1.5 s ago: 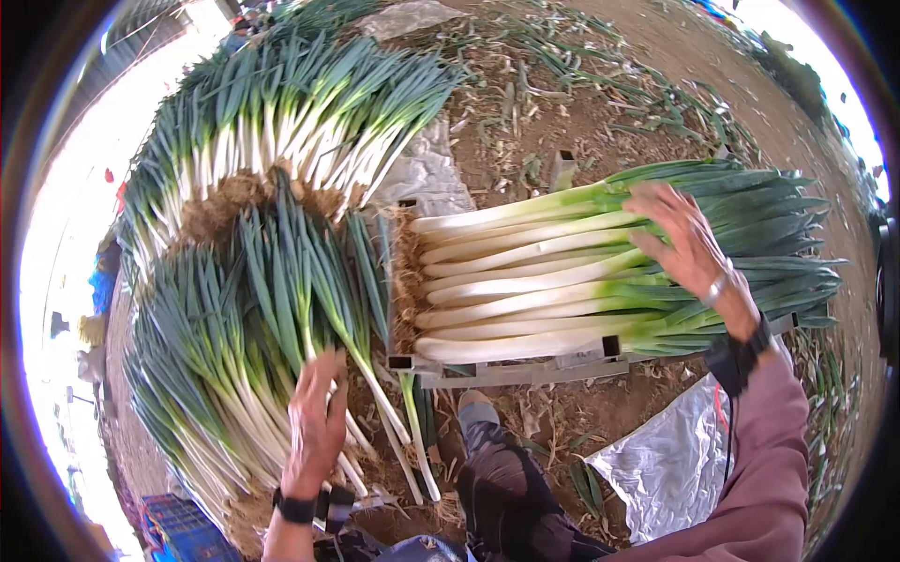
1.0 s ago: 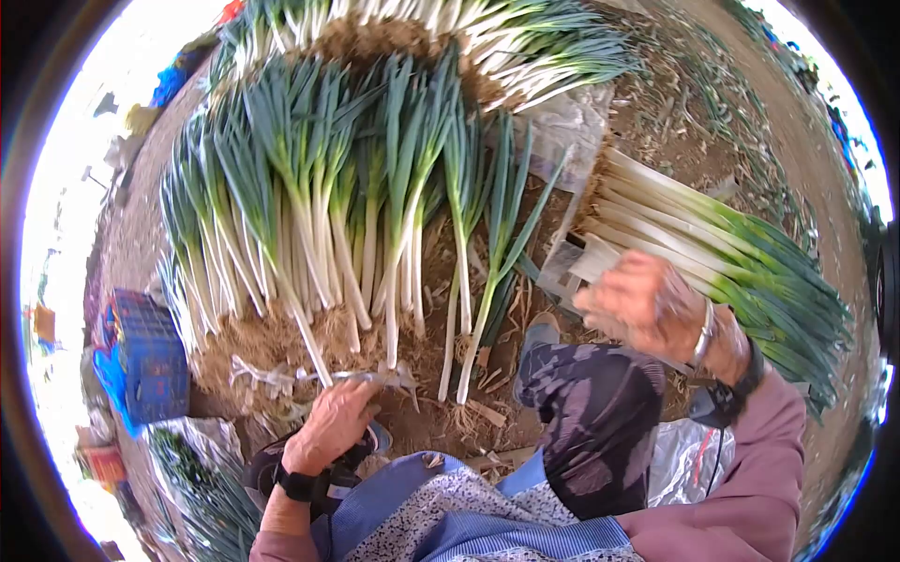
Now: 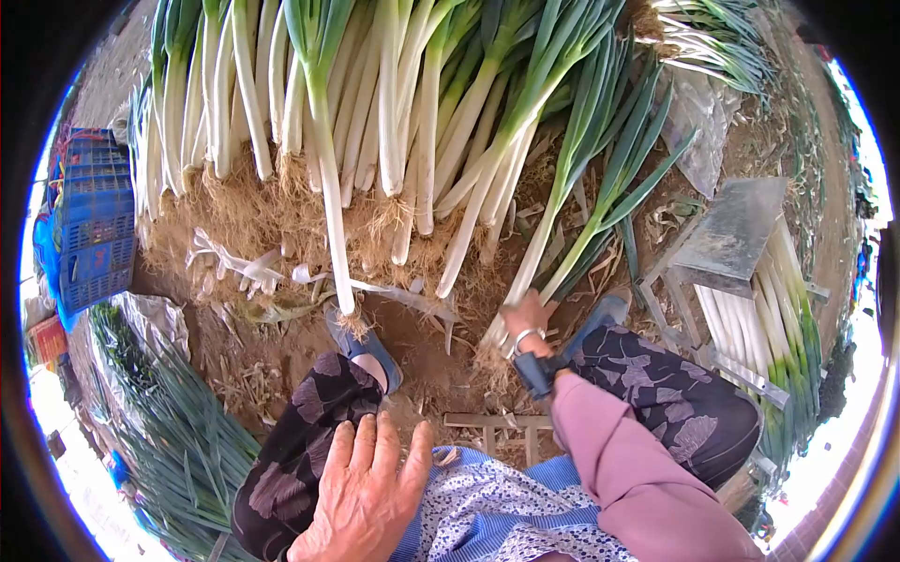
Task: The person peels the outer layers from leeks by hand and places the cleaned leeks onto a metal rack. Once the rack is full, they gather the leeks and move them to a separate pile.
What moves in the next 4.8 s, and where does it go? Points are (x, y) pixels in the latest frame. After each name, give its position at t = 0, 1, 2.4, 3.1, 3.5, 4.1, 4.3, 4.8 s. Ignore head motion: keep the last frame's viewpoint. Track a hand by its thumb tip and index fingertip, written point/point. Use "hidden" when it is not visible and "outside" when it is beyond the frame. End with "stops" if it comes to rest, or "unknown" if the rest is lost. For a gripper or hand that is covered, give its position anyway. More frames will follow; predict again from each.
small bunch of leeks: (562, 232) (576, 230) (571, 348) hidden (835, 420) (795, 367) (791, 349) (792, 324)
left hand: (411, 474)/(422, 426) (450, 453)/(471, 415) (451, 538)/(416, 483) outside (820, 406)/(852, 398) (759, 283)/(781, 278) (765, 285)/(779, 276) (774, 226)/(775, 226)
right hand: (506, 302)/(529, 292) (530, 310)/(533, 315) (438, 411)/(411, 408) unknown

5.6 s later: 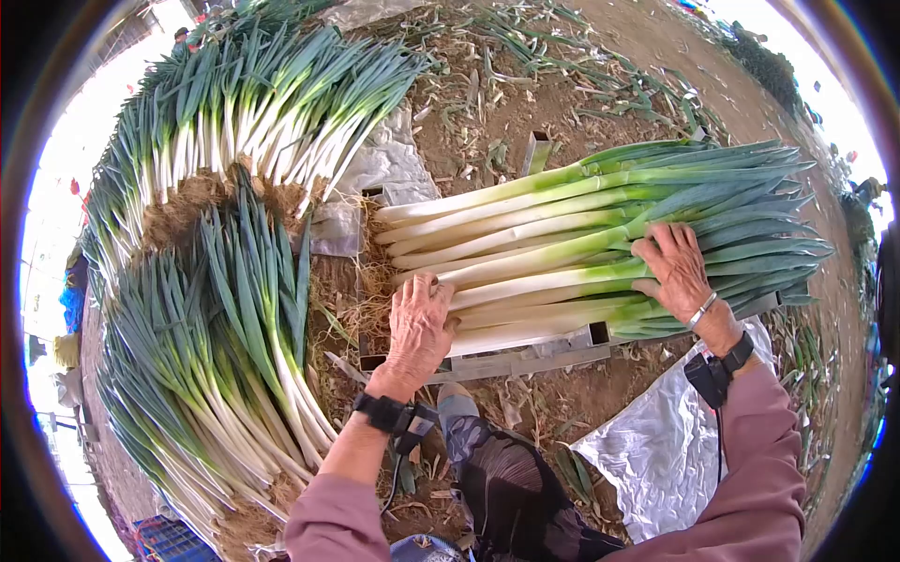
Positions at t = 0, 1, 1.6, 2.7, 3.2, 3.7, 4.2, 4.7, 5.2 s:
small bunch of leeks: (584, 242) (564, 223) (573, 237) (572, 214) (552, 218) (552, 218) hidden hidden hidden
long leek: hidden hidden hidden hidden hidden hidden (235, 452) (284, 424) (286, 404)
left hand: (453, 318)/(451, 287) (409, 244)/(412, 232) (414, 293)/(416, 263) (425, 259)/(438, 244) (419, 288)/(430, 273) (364, 351)/(367, 327) (267, 553)/(266, 548) outside outside
right hand: (638, 287)/(640, 251) (600, 197)/(594, 179) (642, 238)/(622, 216) (577, 201)/(586, 185) (583, 254)/(585, 242) (583, 254)/(581, 243) (295, 378)/(297, 350) (305, 435)/(313, 430) (309, 426)/(314, 419)

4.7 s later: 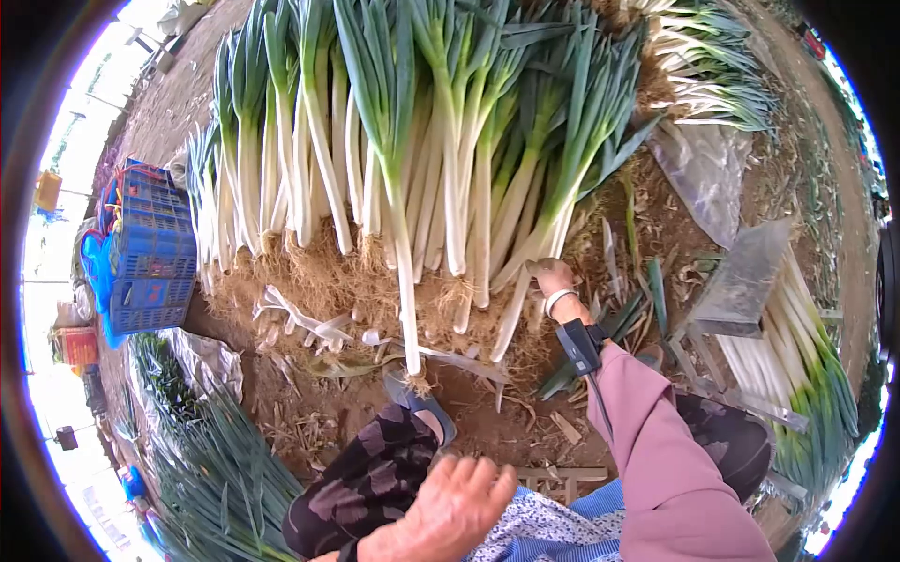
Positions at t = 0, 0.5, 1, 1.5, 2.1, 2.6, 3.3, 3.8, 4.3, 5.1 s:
long leek: (541, 236) (586, 230) (630, 273) (638, 290) (636, 280) (631, 291) (624, 298) stops
long leek: (564, 218) (568, 203) (620, 233) (644, 256) (622, 276) (629, 292) (614, 285) (462, 287) (346, 307) (645, 252)
left hand: (492, 501)/(509, 471) (481, 506)/(493, 471) (562, 430)/(545, 400) (580, 399)/(569, 400) (546, 451)/(530, 431) (559, 399)/(552, 417) (561, 402)/(549, 420) (464, 320)/(485, 296) (324, 320)/(339, 308) (570, 383)/(566, 353)
right hand: (526, 262)/(533, 265) (558, 264)/(560, 261) (592, 316)/(583, 311) (606, 318)/(607, 308) (604, 311)/(599, 310) (631, 310)/(612, 312) (590, 309)/(576, 318) (499, 417)/(506, 388) (480, 404)/(491, 392) (628, 320)/(625, 321)

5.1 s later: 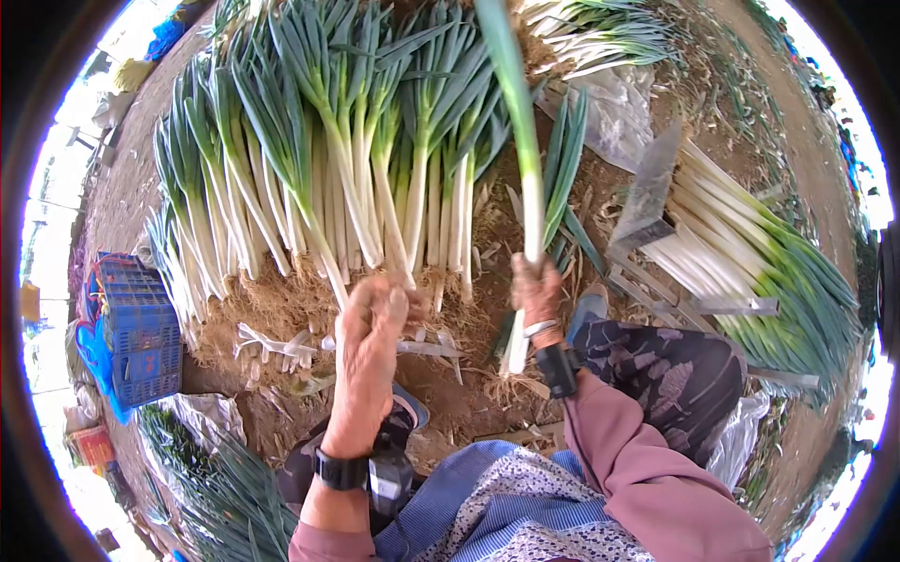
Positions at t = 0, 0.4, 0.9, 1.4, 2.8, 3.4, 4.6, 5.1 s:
long leek: (532, 197) (563, 240) (557, 248) stops
thick leek: (420, 166) (420, 166) (421, 166) (457, 162) (346, 234) (373, 290) outside outside
pair of leeks: hidden (463, 184) (463, 184) hidden (461, 208) (502, 254) outside outside
left hand: (404, 294)/(411, 278) (476, 384)/(479, 374) (460, 377)/(465, 365) (434, 350)/(418, 329) (430, 367)/(424, 355) (460, 419)/(451, 406) outside outside
right hand: (518, 256)/(521, 259) (530, 263)/(544, 246) (410, 228)/(426, 216) (457, 238)/(448, 245) (439, 310)/(470, 295) (492, 325)/(490, 329) outside (279, 505)/(281, 496)

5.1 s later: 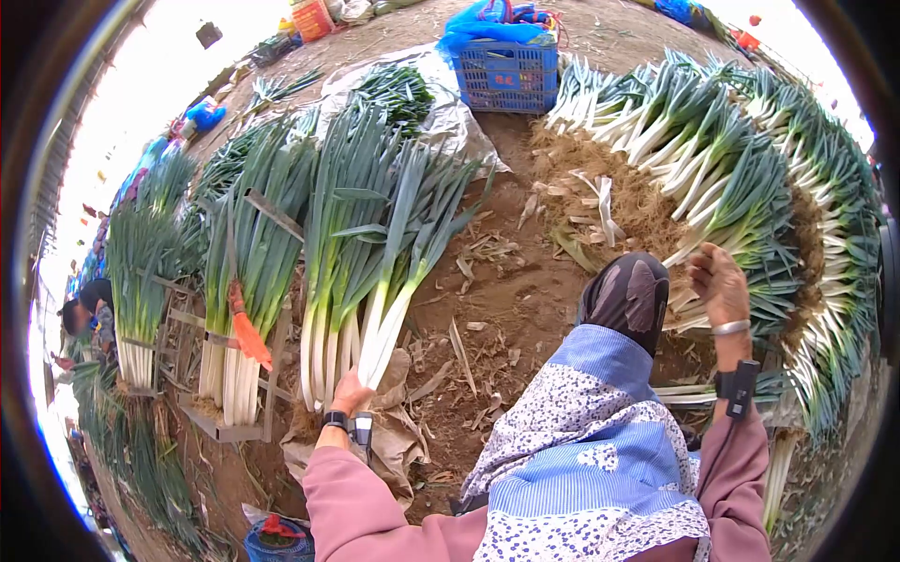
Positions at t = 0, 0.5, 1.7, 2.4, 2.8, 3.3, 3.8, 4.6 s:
thick leek: (382, 292) (415, 317) stops
pair of leeks: (404, 298) (352, 300) hidden hidden hidden hidden hidden hidden
thick leek with bent leaves: hidden hidden (736, 322) (728, 328) (751, 372) (807, 323) (785, 322) (442, 243)
left hand: (373, 382)/(365, 370) (374, 329)/(361, 310) (735, 342)/(740, 335) (727, 336)/(735, 329) (725, 345)/(732, 338) (757, 327)/(772, 307) (759, 311)/(768, 296) (417, 272)/(406, 259)
right hand: (719, 250)/(706, 248) (734, 362)/(728, 361) (701, 338)/(697, 338) (711, 327)/(710, 336) (753, 372)/(746, 376) (801, 322)/(798, 326) (820, 337)/(807, 337) (731, 351)/(727, 353)

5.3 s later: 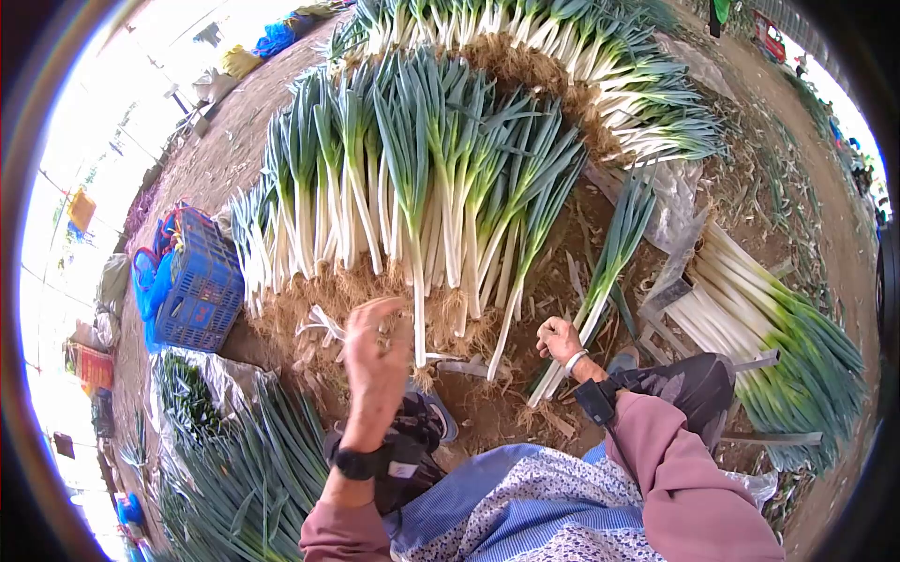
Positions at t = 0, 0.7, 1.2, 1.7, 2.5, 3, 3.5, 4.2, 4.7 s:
pair of leeks: (446, 197) (446, 197) (451, 197) (518, 214) (550, 243) (553, 236) (552, 235) (604, 213) (625, 298)
pair of leeks: (460, 200) (460, 200) (463, 199) (536, 214) (571, 254) (574, 259) (576, 263) (627, 224) (705, 227)
left hand: (401, 324)/(396, 308) (501, 332)/(498, 315) (492, 334)/(490, 315) (516, 324)/(507, 310) (536, 344)/(530, 335) (533, 342)/(534, 338) (521, 348)/(519, 337) (574, 346)/(565, 317) (561, 347)/(573, 333)
right hand: (538, 329)/(539, 335) (446, 256)/(472, 242) (443, 253)/(471, 239) (544, 286)/(544, 283) (555, 323)/(546, 318) (557, 333)/(547, 331) (564, 326)/(554, 328) (613, 289)/(602, 298) (667, 257)/(661, 252)

